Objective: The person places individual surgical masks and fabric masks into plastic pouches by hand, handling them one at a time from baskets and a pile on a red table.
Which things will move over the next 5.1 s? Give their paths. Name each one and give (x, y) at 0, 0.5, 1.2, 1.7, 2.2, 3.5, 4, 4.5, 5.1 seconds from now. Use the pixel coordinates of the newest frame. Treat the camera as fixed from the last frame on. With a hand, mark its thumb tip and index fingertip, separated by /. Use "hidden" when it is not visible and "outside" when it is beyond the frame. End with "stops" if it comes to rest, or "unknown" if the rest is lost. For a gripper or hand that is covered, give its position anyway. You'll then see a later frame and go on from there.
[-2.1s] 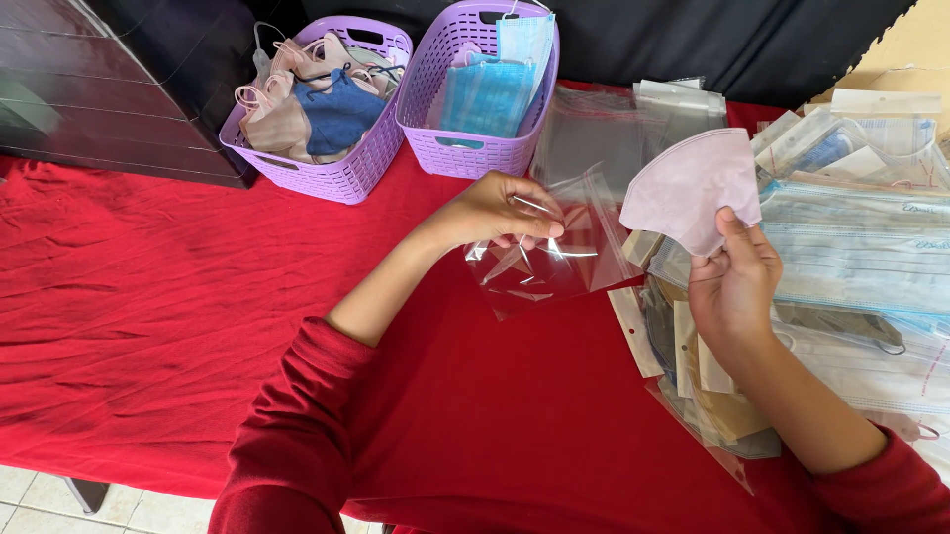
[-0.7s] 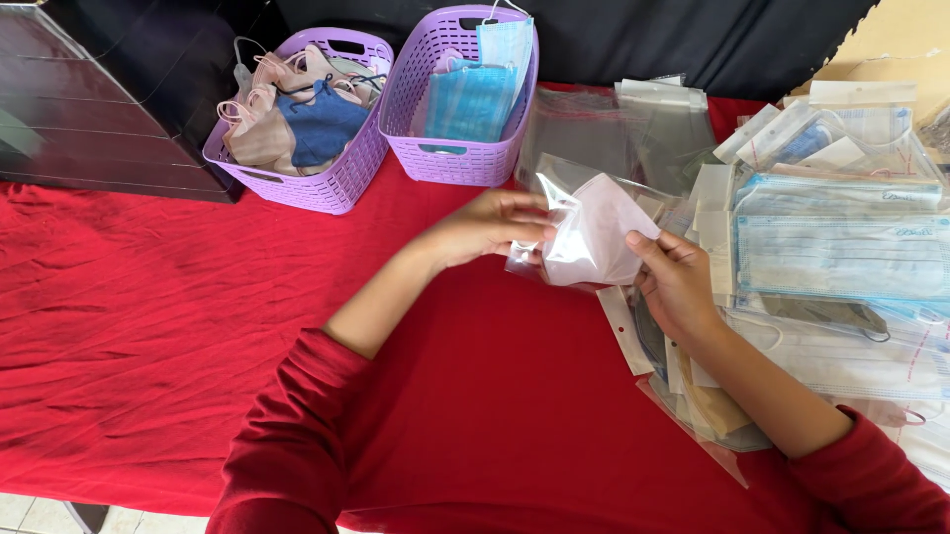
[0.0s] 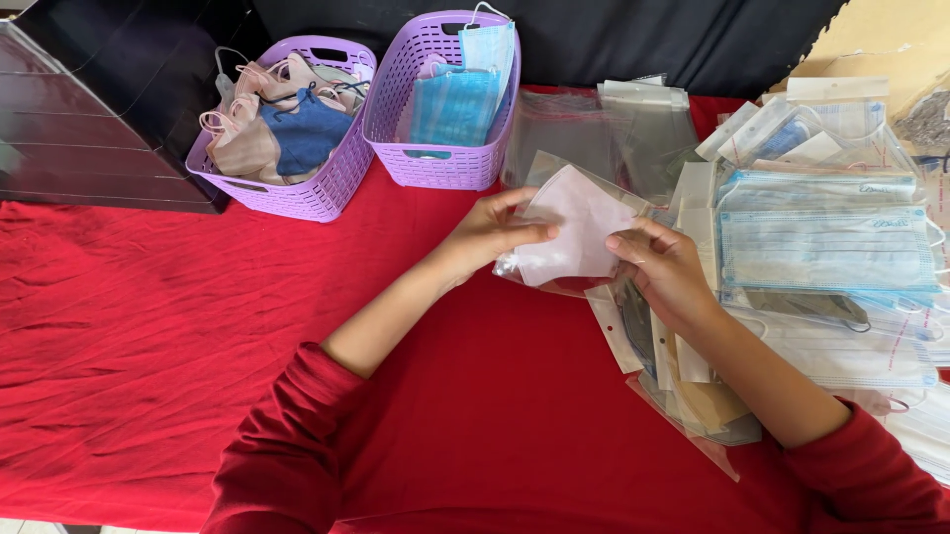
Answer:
pale pink fabric mask: (572, 227) (559, 216) (778, 225) (789, 232) stops
clear plastic pouch: (579, 227) (575, 218) (794, 225) (802, 232) stops
dark blue fabric mask: (304, 132) (304, 132) (304, 132) (304, 132) (304, 132) (560, 261) (551, 252) (568, 254) (576, 250)
left hand: (563, 237)/(561, 196) (547, 224)/(548, 197) (556, 268)/(564, 249) (530, 256)/(534, 249) (326, 165)/(322, 141) (540, 266)/(574, 227) (525, 251)/(554, 204) (554, 212)/(560, 217) (537, 205)/(537, 201)
right hand: (610, 242)/(610, 232) (645, 219)/(634, 193) (835, 212)/(833, 184) (594, 264)/(584, 237) (546, 306)/(528, 291) (584, 271)/(611, 209) (587, 259)/(610, 203) (603, 243)/(591, 231) (608, 242)/(599, 238)

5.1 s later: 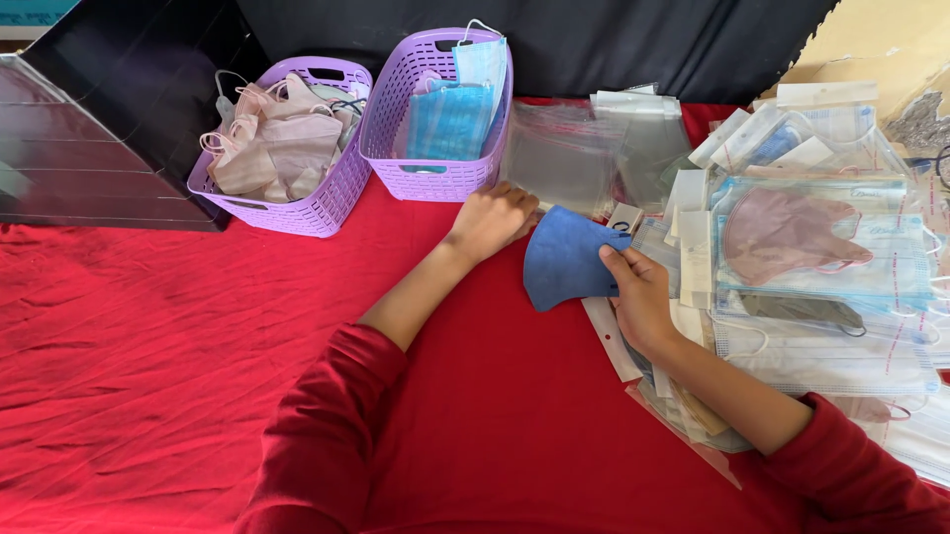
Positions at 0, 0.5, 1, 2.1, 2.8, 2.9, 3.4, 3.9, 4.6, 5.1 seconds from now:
dark blue fabric mask: (572, 258) (589, 245) (597, 240) (563, 254) (568, 261) (572, 257) (603, 232) (596, 234) (543, 311) (533, 324)
clear plastic pouch: (561, 166) (498, 318) (490, 314) (572, 323) (501, 307) (512, 315) (501, 317) (504, 315) (496, 342) (504, 343)
left hand: (532, 215)/(532, 210) (487, 294)/(469, 289) (505, 283)/(504, 271) (575, 326)/(588, 276) (498, 266)/(478, 242) (495, 264)/(494, 253) (510, 273)/(502, 230) (523, 279)/(514, 222) (525, 284)/(535, 242) (532, 288)/(545, 237)
right hand: (603, 249)/(594, 246) (622, 242)/(626, 228) (636, 242)/(634, 227) (602, 257)/(595, 253) (599, 255)/(591, 244) (600, 253)/(593, 242) (645, 232)/(647, 214) (647, 238)/(646, 220) (567, 285)/(553, 283) (566, 295)/(554, 292)

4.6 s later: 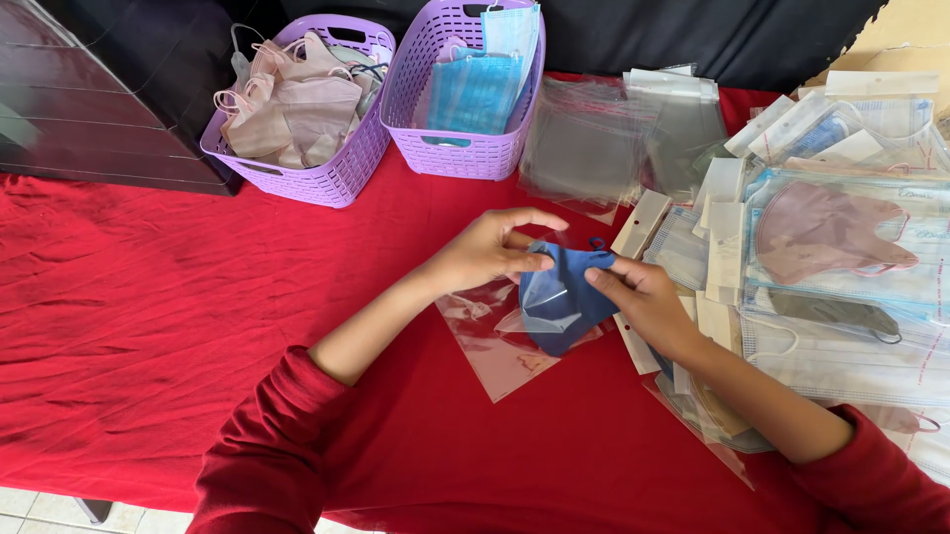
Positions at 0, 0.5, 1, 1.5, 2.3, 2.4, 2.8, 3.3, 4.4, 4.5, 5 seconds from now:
dark blue fabric mask: (566, 295) (555, 308) (586, 244) (574, 262) (592, 254) (598, 250) (606, 279) (597, 224) (818, 228) stops
clear plastic pouch: (517, 323) (524, 325) (563, 244) (569, 265) (596, 255) (601, 250) (615, 279) (641, 223) (840, 232) stops
left hand: (551, 266)/(564, 223) (560, 271)/(576, 218) (500, 161)/(521, 179) (560, 260)/(567, 230) (567, 259)/(577, 217) (569, 258)/(581, 212) (581, 280)/(598, 238) (550, 224)/(554, 234) (527, 299)/(524, 272) (462, 205)/(471, 199) (336, 110)/(323, 82)
right hand: (592, 269)/(577, 267) (591, 280)/(579, 276) (628, 239)/(616, 222) (608, 260)/(604, 251) (636, 252)/(641, 243) (639, 246)/(646, 236) (642, 272)/(647, 259) (763, 231)/(773, 174) (555, 287)/(543, 255) stops

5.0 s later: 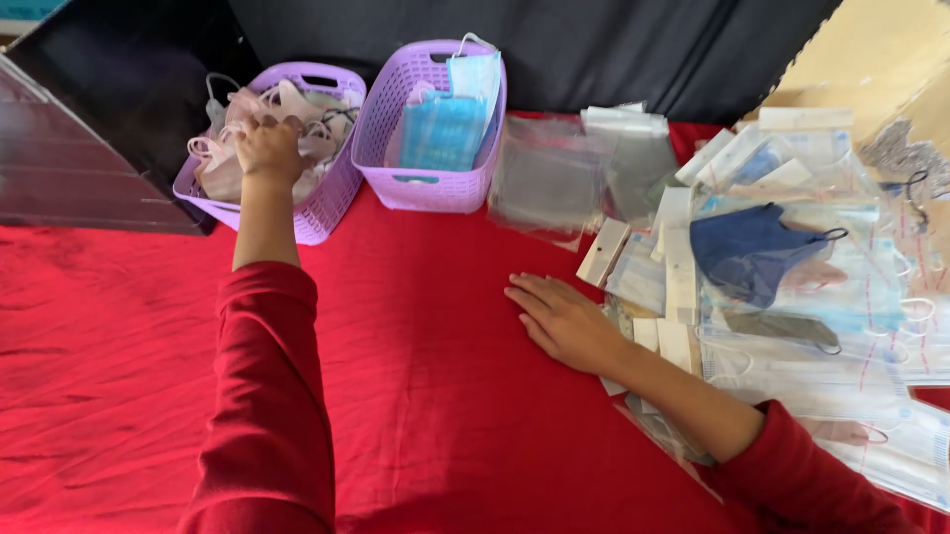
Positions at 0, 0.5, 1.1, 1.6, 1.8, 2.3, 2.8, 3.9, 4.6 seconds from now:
pale pink fabric mask: (297, 148) (291, 150) (390, 176) (515, 281) (527, 273) (513, 290) (543, 347) (514, 279) (537, 287)
clear plastic pouch: hidden hidden hidden hidden hidden (548, 210) (510, 279) (469, 301) (469, 301)
left hand: (309, 159)/(296, 133) (295, 147)/(277, 143) (403, 150)/(400, 137) (529, 243)/(532, 232) (525, 231)/(525, 226) (514, 239)/(520, 224) (512, 254)/(493, 252) (512, 234)/(523, 224) (517, 252)/(501, 245)
right hand: (522, 322)/(507, 296) (525, 320)/(510, 297) (534, 319)/(527, 281) (557, 287)/(556, 269) (564, 282)/(560, 273) (548, 299)/(539, 293) (577, 299)/(554, 301) (582, 270)/(603, 228) (572, 272)/(569, 263)

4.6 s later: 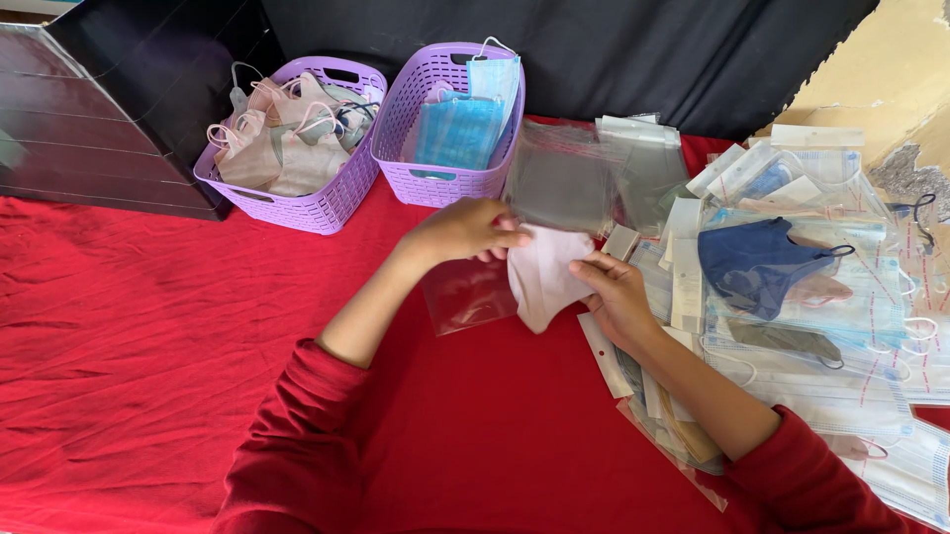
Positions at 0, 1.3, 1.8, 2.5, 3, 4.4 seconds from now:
pale pink fabric mask: (548, 273) (583, 239) (574, 245) (558, 271) (656, 200) (611, 239)
clear plastic pouch: (478, 288) (476, 289) (494, 176) (541, 271) (523, 231) (533, 265)
left hand: (526, 242)/(510, 235) (517, 232)/(513, 232) (507, 200)/(525, 172) (554, 259)/(555, 226) (540, 224)/(533, 212) (553, 237)/(556, 214)
right hand: (578, 267)/(575, 259) (610, 245)/(611, 236) (601, 249)/(601, 241) (572, 260)/(569, 245) (694, 202)/(693, 195) (647, 236)/(639, 226)

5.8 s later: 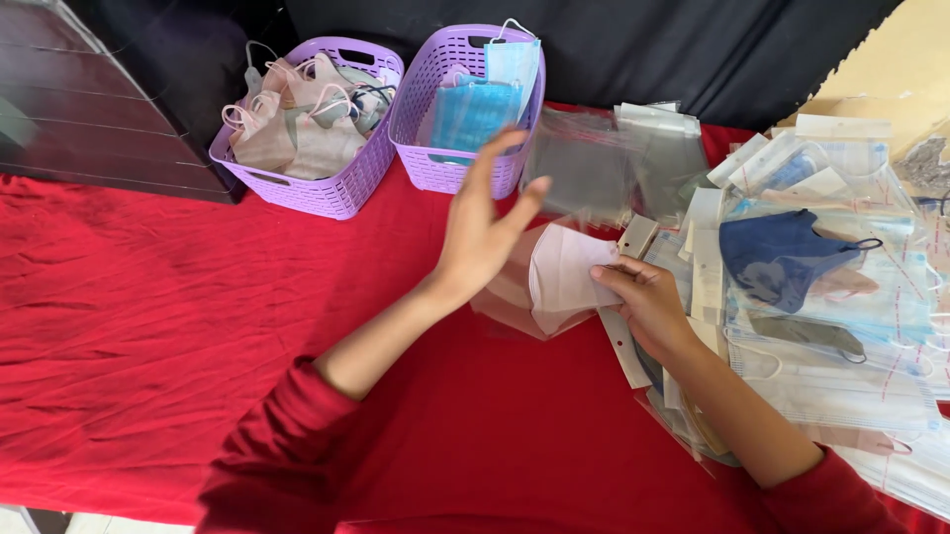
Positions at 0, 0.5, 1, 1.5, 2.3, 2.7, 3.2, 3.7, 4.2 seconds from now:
pale pink fabric mask: (570, 274) (560, 270) (555, 283) (549, 278) (559, 268) (552, 282) (542, 310) (538, 322) (546, 310)
clear plastic pouch: (542, 277) (536, 275) (545, 288) (549, 282) (557, 272) (556, 285) (551, 302) (543, 309) (548, 301)
left hand: (547, 190)/(529, 138) (523, 273)/(527, 252) (529, 293)/(536, 268) (544, 308)/(552, 285) (531, 293)/(527, 258) (530, 293)/(525, 271) (525, 324)/(519, 309) (538, 350)/(536, 285) (538, 361)/(537, 337)
right hand: (595, 269)/(592, 260) (584, 271)/(586, 265) (575, 285)/(576, 271) (571, 287)/(570, 275) (587, 276)/(587, 268) (575, 283)/(575, 269) (671, 248)/(664, 228) (536, 334)/(539, 281) (602, 276)/(594, 248)

